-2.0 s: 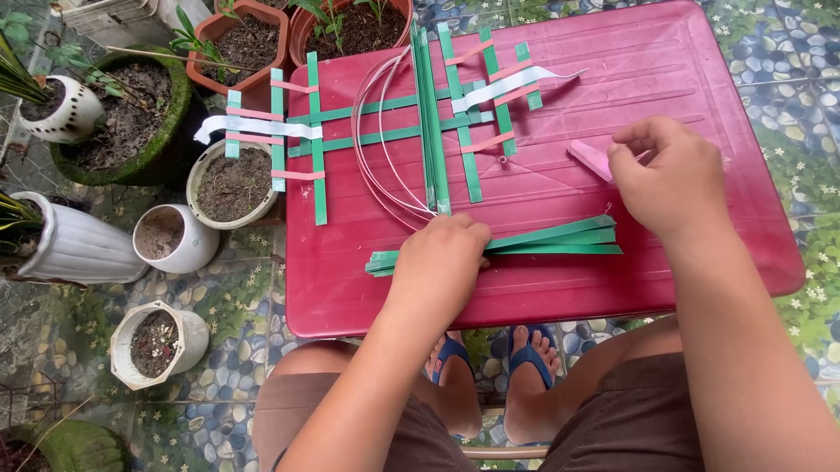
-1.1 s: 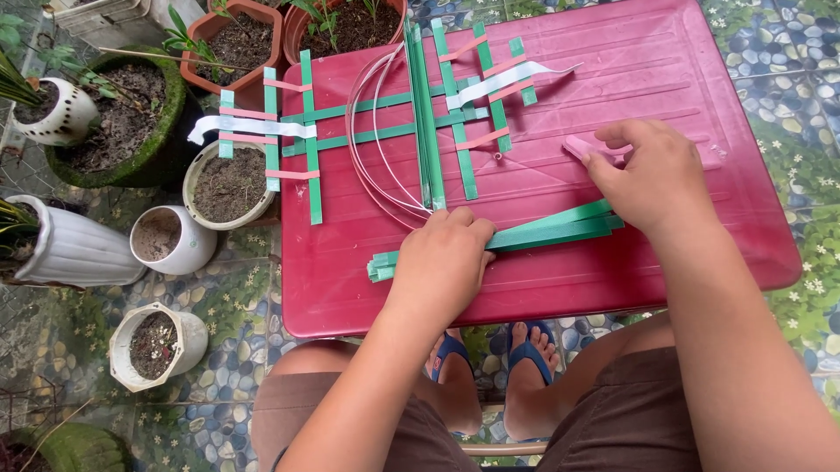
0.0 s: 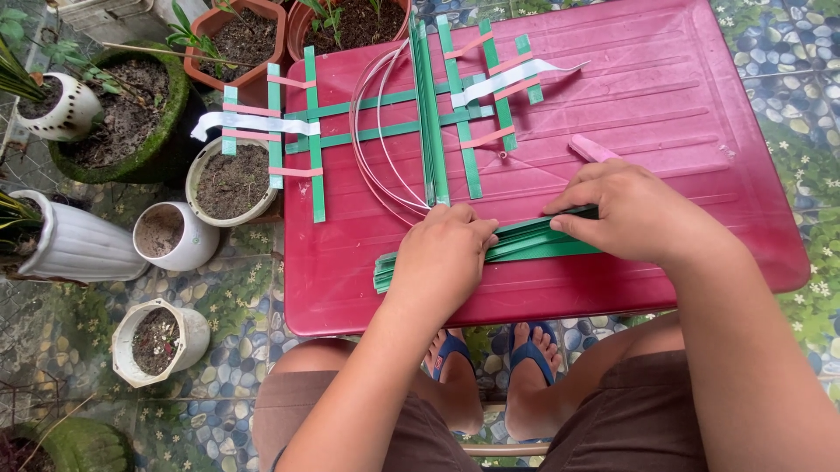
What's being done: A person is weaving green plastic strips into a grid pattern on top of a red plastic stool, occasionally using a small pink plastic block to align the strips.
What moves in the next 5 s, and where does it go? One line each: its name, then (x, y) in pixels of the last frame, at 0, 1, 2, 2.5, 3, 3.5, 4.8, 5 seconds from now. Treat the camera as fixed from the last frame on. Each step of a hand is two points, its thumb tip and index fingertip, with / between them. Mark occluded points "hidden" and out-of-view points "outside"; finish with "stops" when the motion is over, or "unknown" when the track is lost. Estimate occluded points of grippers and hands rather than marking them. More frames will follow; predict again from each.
small pink plastic block: (595, 151) (596, 150) (551, 207) (560, 214) (539, 177) (508, 198) (502, 212) (509, 219)
green plastic strip: hidden hidden hidden (484, 211) (487, 151) (528, 174) (532, 177) (532, 184)
left hand: (489, 236)/(489, 234) (490, 232)/(478, 223) (443, 221)/(455, 220) (447, 226)/(452, 220) (449, 196)/(448, 187) (489, 206)/(497, 220) (484, 211)/(492, 226) (483, 217)/(492, 227)
right hand: (554, 225)/(547, 217) (586, 158)/(606, 136) (551, 228)/(547, 212) (544, 225)/(559, 223) (545, 176)/(524, 169) (510, 199)/(497, 222) (518, 195)/(504, 179) (503, 233)/(489, 186)

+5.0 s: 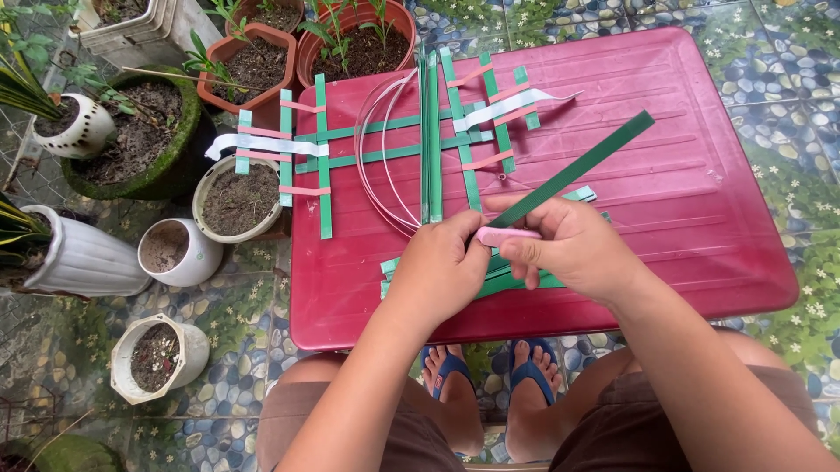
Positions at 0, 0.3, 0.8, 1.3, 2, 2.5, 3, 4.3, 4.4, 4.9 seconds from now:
small pink plastic block: (507, 237) (505, 231) (518, 202) (597, 141) (606, 141) (528, 184) (499, 214) (495, 215) (500, 207) (611, 138)
green plastic strip: (528, 205) (519, 210) (509, 206) (500, 211) (507, 217) (513, 208) (522, 206) (528, 200) (524, 197) (510, 217)
right hand: (501, 251)/(487, 206) (509, 234)/(489, 218) (536, 199)/(523, 202) (607, 140)/(588, 123) (609, 138)/(590, 149) (538, 185)/(540, 209) (493, 209)/(520, 260) (501, 218)/(500, 240) (510, 208)/(510, 225) (617, 132)/(597, 144)

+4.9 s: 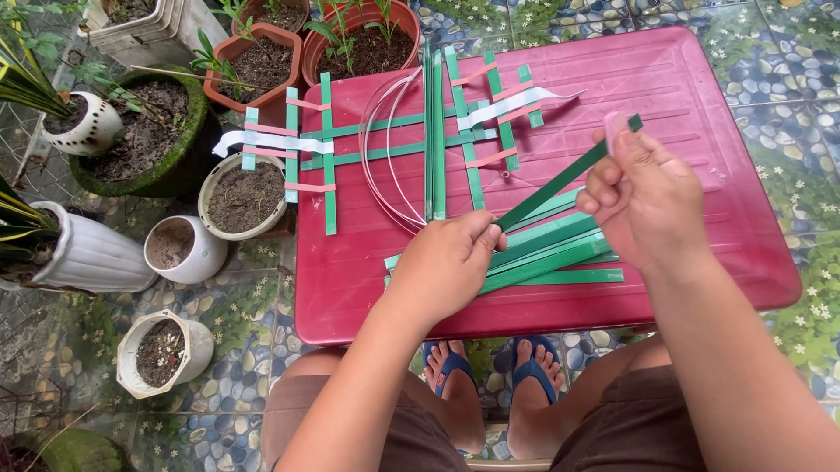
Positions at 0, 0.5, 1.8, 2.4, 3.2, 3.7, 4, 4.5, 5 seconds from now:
small pink plastic block: (617, 135) (570, 158) (587, 150) (615, 138) (538, 186) (582, 157) (506, 210) (598, 147) (626, 135)
green plastic strip: (516, 214) (514, 213) (514, 218) (515, 214) (460, 214) (533, 208) (525, 202) (519, 218) (520, 221)
left hand: (493, 230)/(494, 248) (491, 229)/(489, 250) (497, 232)/(493, 254) (490, 230)/(497, 255) (495, 200)/(498, 191) (498, 248)/(519, 244) (491, 230)/(496, 256) (491, 234)/(498, 263) (491, 241)/(497, 270)
right hand: (623, 129)/(603, 142) (578, 156)/(580, 184) (587, 146)/(578, 175) (617, 126)/(594, 133) (547, 190)/(532, 196) (590, 162)/(582, 169) (509, 216)/(518, 236) (598, 145)/(586, 171) (631, 129)/(612, 142)

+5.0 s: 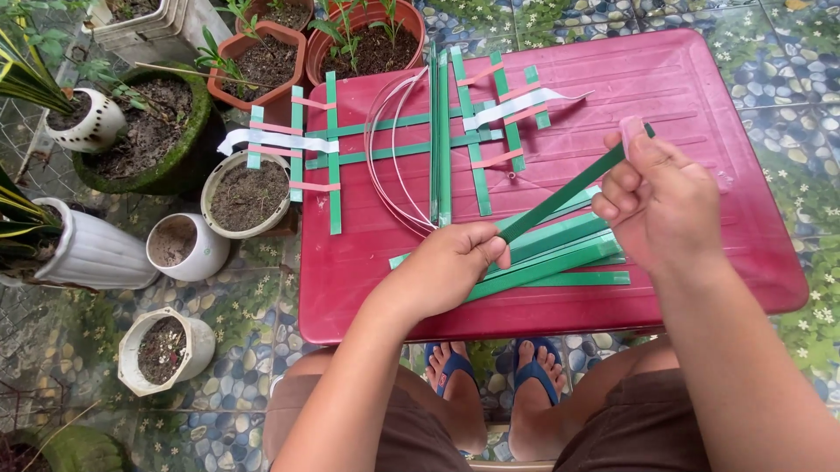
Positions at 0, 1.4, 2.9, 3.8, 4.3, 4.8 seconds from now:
small pink plastic block: (633, 138) (591, 151) (524, 195) (577, 158) (511, 214) (656, 132)
green plastic strip: (525, 223) (526, 217) (538, 196) (533, 210) (543, 198) (510, 163)
left hand: (495, 243)/(501, 272) (506, 237)/(507, 268) (513, 226)/(504, 259) (501, 236)/(501, 268) (500, 230)/(500, 261) (490, 214)/(509, 224)
right hand: (637, 132)/(618, 145) (587, 148)/(574, 164) (525, 195)/(523, 232) (582, 152)/(577, 186) (506, 220)/(498, 233) (633, 139)/(637, 137)

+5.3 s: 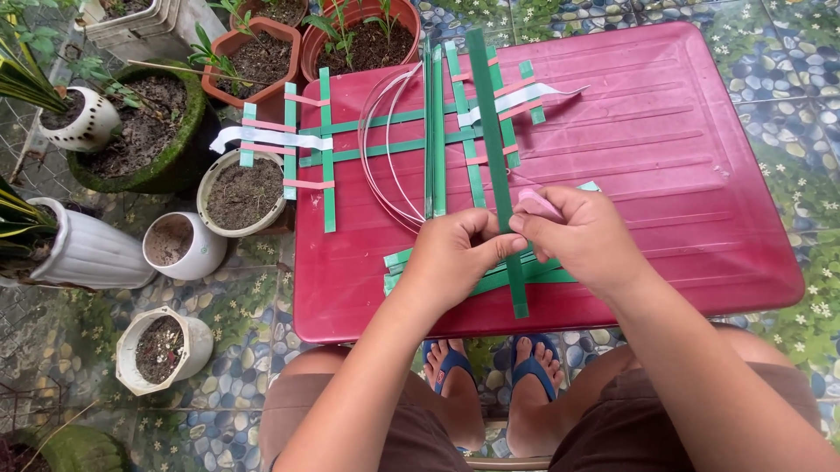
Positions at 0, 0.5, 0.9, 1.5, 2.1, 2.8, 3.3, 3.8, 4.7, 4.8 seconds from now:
small pink plastic block: (538, 206) (709, 150) (660, 138) (537, 185) (511, 200) (505, 209) (598, 151) (620, 140) (629, 149) (624, 150)
green plastic strip: (499, 174) (683, 161) (676, 160) stops
green plastic strip: hidden hidden (486, 230) (499, 202) (519, 201) (528, 205) (520, 215) (520, 215) (517, 209) (521, 196)
left hand: (523, 241)/(481, 254) (467, 248)/(464, 226) (452, 246)/(458, 235) (479, 229)/(482, 226) (497, 219)/(497, 236) (495, 224)/(494, 248) (487, 234)/(491, 264) (489, 234)/(490, 264) (479, 209)/(493, 252) (480, 213)/(486, 232)
right hand: (514, 220)/(529, 233) (696, 169)/(703, 175) (646, 143)/(665, 178) (539, 183)/(527, 183) (512, 193)/(510, 226) (501, 212)/(506, 233) (601, 144)/(567, 167) (622, 122)/(586, 144) (634, 125)/(596, 135) (641, 122)/(586, 132)

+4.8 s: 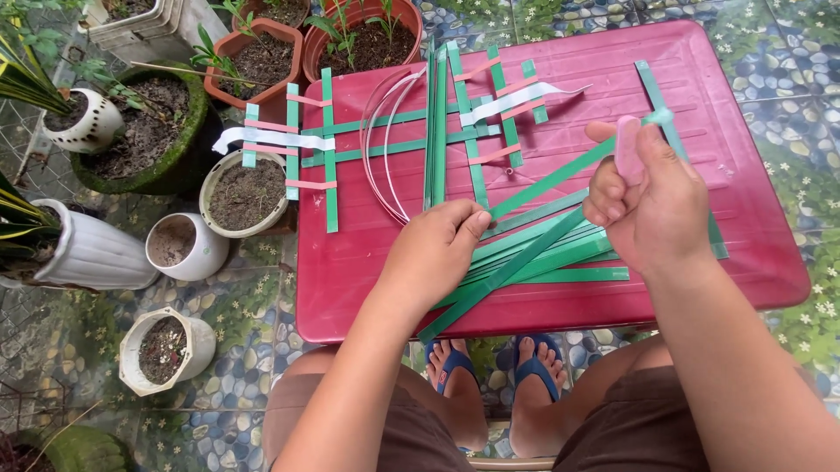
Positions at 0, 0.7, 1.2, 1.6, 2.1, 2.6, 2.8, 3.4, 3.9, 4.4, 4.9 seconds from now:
small pink plastic block: (629, 148) (530, 186) (521, 195) (629, 146) (621, 137) (510, 196) (568, 157) (630, 135) (579, 177) (577, 170) (627, 145)
green plastic strip: (525, 195) (527, 199) (545, 192) (523, 211) (517, 208) (528, 198) (519, 204) (515, 210) (406, 175) (512, 194) (582, 171)
left hand: (484, 213)/(489, 232) (496, 220)/(495, 233) (503, 219)/(500, 235) (501, 223)/(488, 244) (494, 223)/(493, 236) (495, 218)/(498, 230) (494, 219)/(493, 228) (492, 227)/(485, 242) (447, 179)/(446, 180) (514, 207)/(511, 180) (498, 234)/(512, 250)
right hand: (647, 121)/(591, 130) (535, 178)/(531, 209) (522, 187)/(517, 225) (642, 126)/(608, 141) (626, 123)/(602, 140) (513, 196)/(516, 225) (575, 148)/(570, 186) (634, 119)/(601, 138) (581, 161)/(551, 198) (585, 156)/(582, 204) (628, 130)/(623, 164)

